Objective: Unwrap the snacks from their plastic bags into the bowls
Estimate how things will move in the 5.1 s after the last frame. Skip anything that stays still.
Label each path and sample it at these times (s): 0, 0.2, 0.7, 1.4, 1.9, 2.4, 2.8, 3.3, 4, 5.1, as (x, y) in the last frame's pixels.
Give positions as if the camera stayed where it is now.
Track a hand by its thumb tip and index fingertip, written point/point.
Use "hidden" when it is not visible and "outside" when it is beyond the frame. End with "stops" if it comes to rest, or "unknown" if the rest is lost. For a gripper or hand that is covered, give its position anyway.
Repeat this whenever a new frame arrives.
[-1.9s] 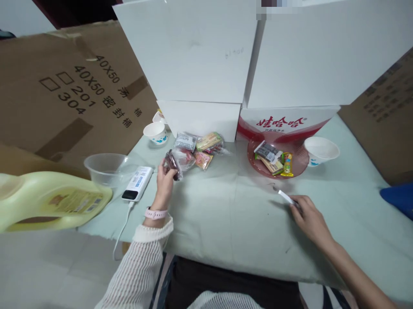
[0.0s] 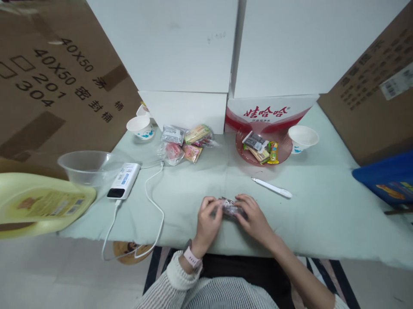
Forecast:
dark brown snack bar: (230, 209) (229, 210) (228, 210) (228, 211) (230, 205) (230, 205) (230, 205) (229, 205) (261, 150) (261, 150)
clear plastic wrap: (230, 208) (228, 209) (237, 210) (232, 211) (231, 219) (232, 220) (232, 211) (234, 213) (233, 213) (233, 209)
left hand: (221, 208)/(227, 204) (209, 202)/(213, 202) (207, 212)/(212, 202) (207, 204)/(212, 203) (206, 245)/(210, 241) (209, 216)/(213, 215) (210, 196)/(214, 192) (212, 227)/(212, 194) (200, 218)/(209, 205) (198, 213)/(202, 224)
right hand: (237, 215)/(232, 206) (247, 211)/(243, 212) (266, 213)/(259, 207) (257, 205)/(254, 206) (267, 238)/(262, 238) (261, 210)/(258, 212) (259, 186)/(256, 179) (238, 212)/(230, 198) (276, 188)/(267, 177) (273, 234)/(267, 224)

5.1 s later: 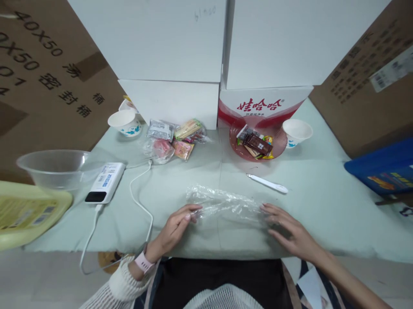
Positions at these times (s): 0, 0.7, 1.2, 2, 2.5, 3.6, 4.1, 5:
clear plastic wrap: (228, 209) (227, 200) (226, 201) (220, 204) (227, 217) (220, 206) (225, 213) (223, 199)
left hand: (189, 215)/(195, 226) (192, 193)/(195, 198) (193, 196)/(196, 186) (228, 236)/(239, 213) (223, 238)/(237, 235) (225, 240)/(223, 205) (213, 226)/(222, 219) (217, 215)/(220, 199)
right hand: (271, 232)/(264, 222) (264, 196)/(262, 187) (264, 197)/(265, 181) (257, 228)/(256, 230) (256, 232)/(248, 218) (242, 218)/(233, 213) (249, 223)/(241, 218) (239, 201)/(235, 193)

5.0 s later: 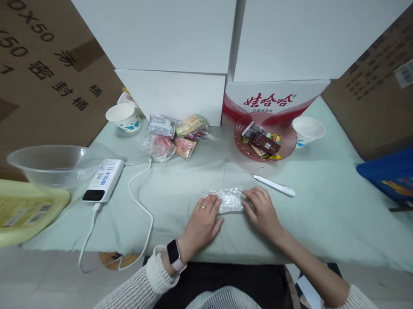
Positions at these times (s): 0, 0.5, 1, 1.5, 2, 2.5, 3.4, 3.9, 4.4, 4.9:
white utility knife: (275, 185) (275, 185) (275, 185) (275, 185) (275, 185) (275, 185) (275, 185) (275, 185) (272, 179) (235, 194)
clear plastic wrap: (227, 201) (226, 203) (240, 224) (332, 133) hidden hidden hidden hidden hidden hidden
pink snack packet: (163, 146) (163, 146) (163, 146) (163, 146) (163, 146) (164, 146) (221, 196) (218, 198) (214, 192) (217, 191)
clear plastic wrap: (161, 148) (161, 148) (161, 148) (161, 148) (161, 148) (163, 147) (220, 197) (218, 196) (215, 192) (217, 191)
left hand: (221, 217)/(224, 201) (225, 203)/(230, 204) (227, 207)/(235, 205) (234, 197)/(237, 176) (208, 174)/(213, 168) (175, 152)/(166, 138) (208, 197)/(209, 180) (220, 186)/(226, 185) (219, 192)/(224, 187) (220, 195)/(221, 186)
right hand: (245, 204)/(241, 195) (246, 204)/(243, 189) (245, 206)/(242, 207) (318, 145)/(321, 143) (294, 121)/(296, 131) (270, 195)/(267, 192) (231, 190)/(229, 186) (239, 195)/(224, 186) (279, 183)/(275, 180) (239, 202)/(234, 199)

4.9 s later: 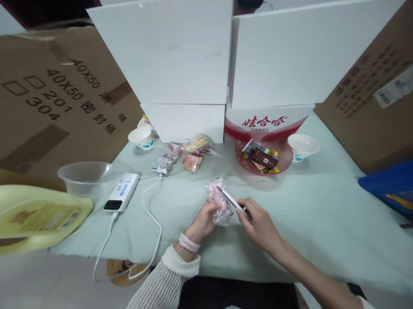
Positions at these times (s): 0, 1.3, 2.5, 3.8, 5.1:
white utility knife: (234, 203) (277, 192) stops
pink snack packet: (219, 202) (226, 205) (250, 160) stops
clear plastic wrap: (219, 202) (229, 206) (226, 225) (225, 218) (222, 205)
left hand: (222, 205)/(223, 197) (204, 195)/(206, 189) (200, 192)/(203, 194) (178, 230)/(199, 225) (191, 196)/(191, 193)
right hand: (239, 211)/(234, 209) (263, 207)/(255, 208) (250, 195)/(248, 197) (275, 219)/(257, 212) (257, 197)/(256, 190)

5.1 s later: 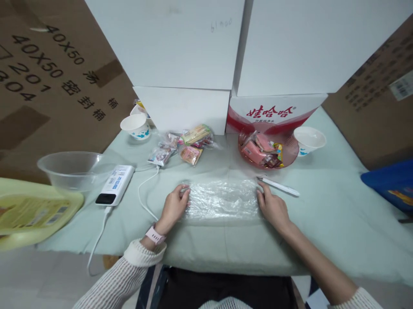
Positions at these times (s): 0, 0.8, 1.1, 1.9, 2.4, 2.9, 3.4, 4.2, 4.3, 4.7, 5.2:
clear plastic wrap: (223, 199) (219, 200) (219, 200) (237, 228) (230, 219) (219, 215) (221, 213) (227, 222) (232, 228) (229, 214) (225, 213)
left hand: (190, 190)/(190, 187) (210, 208)/(207, 187) (213, 221)/(217, 200) (242, 255)/(250, 234) (228, 241)/(246, 246) (211, 222)/(211, 201) (230, 237)/(224, 210) (220, 250)/(228, 231) (214, 243)/(226, 237) (212, 222)/(217, 219) (209, 212)/(206, 197)
right hand: (259, 192)/(258, 184) (236, 209)/(235, 189) (250, 191)/(244, 180) (266, 238)/(260, 223) (254, 238)/(249, 232) (235, 209)/(232, 193) (237, 208)/(233, 194) (255, 236)/(248, 235) (256, 249)/(246, 226) (250, 213)/(248, 210) (245, 209)/(238, 203)

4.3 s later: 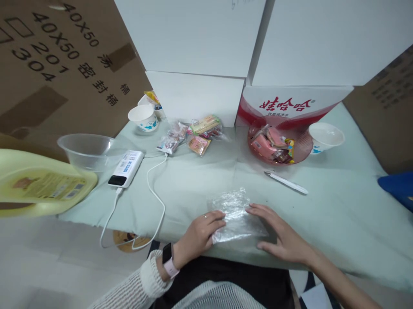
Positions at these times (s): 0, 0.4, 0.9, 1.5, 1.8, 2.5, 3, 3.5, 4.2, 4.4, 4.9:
clear plastic wrap: (235, 217) (233, 205) (229, 203) (225, 201) (225, 202) (231, 214) (245, 227) (272, 183) hidden hidden hidden
left hand: (217, 229)/(228, 225) (216, 210)/(221, 208) (213, 201)/(211, 187) (205, 205)/(207, 192) (231, 224)/(230, 199) (230, 206)/(233, 207) (228, 210)/(240, 217) (222, 201)/(230, 202) (221, 201)/(228, 202) (212, 197)/(221, 194) (176, 145)/(160, 134)
right hand: (258, 239)/(249, 217) (254, 205)/(252, 202) (249, 202)/(243, 195) (245, 201)/(241, 198) (242, 213)/(238, 212) (238, 210)/(240, 213) (245, 212)/(242, 212) (280, 178)/(284, 181) (303, 133)/(307, 145) (314, 128)/(310, 138) (264, 196)/(260, 191)

